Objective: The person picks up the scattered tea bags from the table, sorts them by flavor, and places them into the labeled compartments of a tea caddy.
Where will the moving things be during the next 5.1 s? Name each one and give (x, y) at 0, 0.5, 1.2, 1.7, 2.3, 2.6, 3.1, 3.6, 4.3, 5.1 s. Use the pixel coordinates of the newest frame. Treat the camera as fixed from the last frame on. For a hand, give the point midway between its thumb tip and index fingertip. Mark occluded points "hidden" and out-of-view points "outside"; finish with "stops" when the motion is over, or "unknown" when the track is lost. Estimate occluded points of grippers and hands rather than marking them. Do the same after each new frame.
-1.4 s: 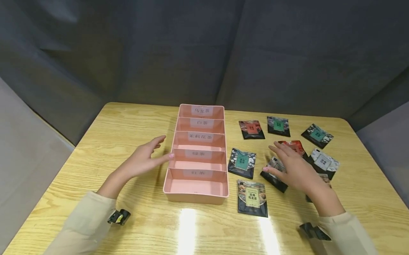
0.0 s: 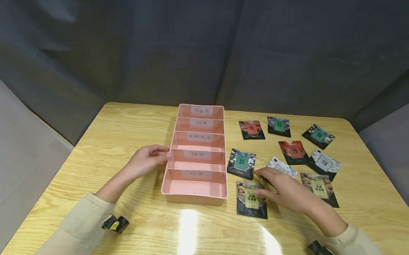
black oolong tea bag with yellow label: (252, 200) (252, 200) (252, 200) (251, 200) (251, 203) (251, 206) (249, 212) (250, 215) (255, 207) (255, 191)
right hand: (258, 180) (257, 184) (256, 190) (256, 192) (257, 195) (256, 197) (257, 200) (261, 202) (267, 195) (267, 177)

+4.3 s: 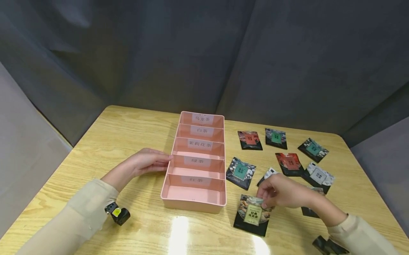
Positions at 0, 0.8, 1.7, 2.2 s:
black oolong tea bag with yellow label: (252, 215) (253, 199) (256, 170) (254, 160)
right hand: (264, 203) (265, 185) (267, 157) (265, 149)

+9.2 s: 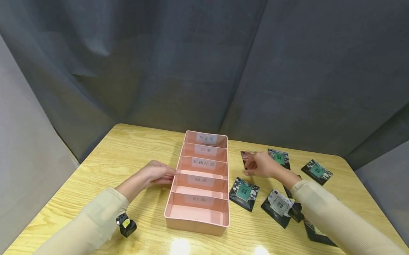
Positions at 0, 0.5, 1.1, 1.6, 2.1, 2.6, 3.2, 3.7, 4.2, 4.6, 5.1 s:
black jasmine tea bag with teal label: (244, 194) (244, 194) (244, 193) (243, 194) (243, 193) (243, 192) (243, 193) (244, 192) (248, 192) (249, 190) (248, 179)
right hand: (250, 170) (254, 179) (257, 185) (256, 187) (256, 185) (255, 184) (256, 184) (257, 184) (261, 184) (263, 182) (265, 171)

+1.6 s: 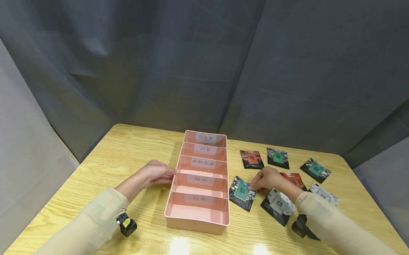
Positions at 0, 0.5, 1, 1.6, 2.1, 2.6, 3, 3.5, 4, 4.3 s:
black jasmine tea bag with teal label: (242, 193) (243, 192) (243, 191) (243, 192) (243, 191) (247, 191) (249, 189) (248, 178) (248, 171) (249, 167)
right hand: (256, 186) (255, 184) (254, 183) (255, 183) (257, 183) (260, 183) (262, 181) (264, 170) (262, 164) (262, 161)

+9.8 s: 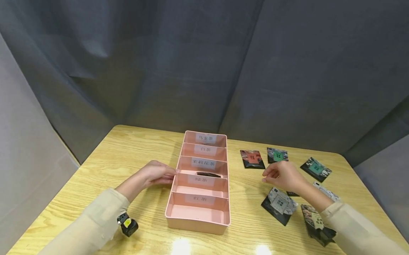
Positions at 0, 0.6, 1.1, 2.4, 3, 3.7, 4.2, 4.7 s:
white and black tea bag: (279, 206) (279, 206) (279, 206) (264, 207) (261, 208) (258, 206) (254, 201) (252, 194)
right hand: (267, 178) (282, 190) (287, 197) (275, 199) (274, 199) (269, 195) (267, 190) (265, 183)

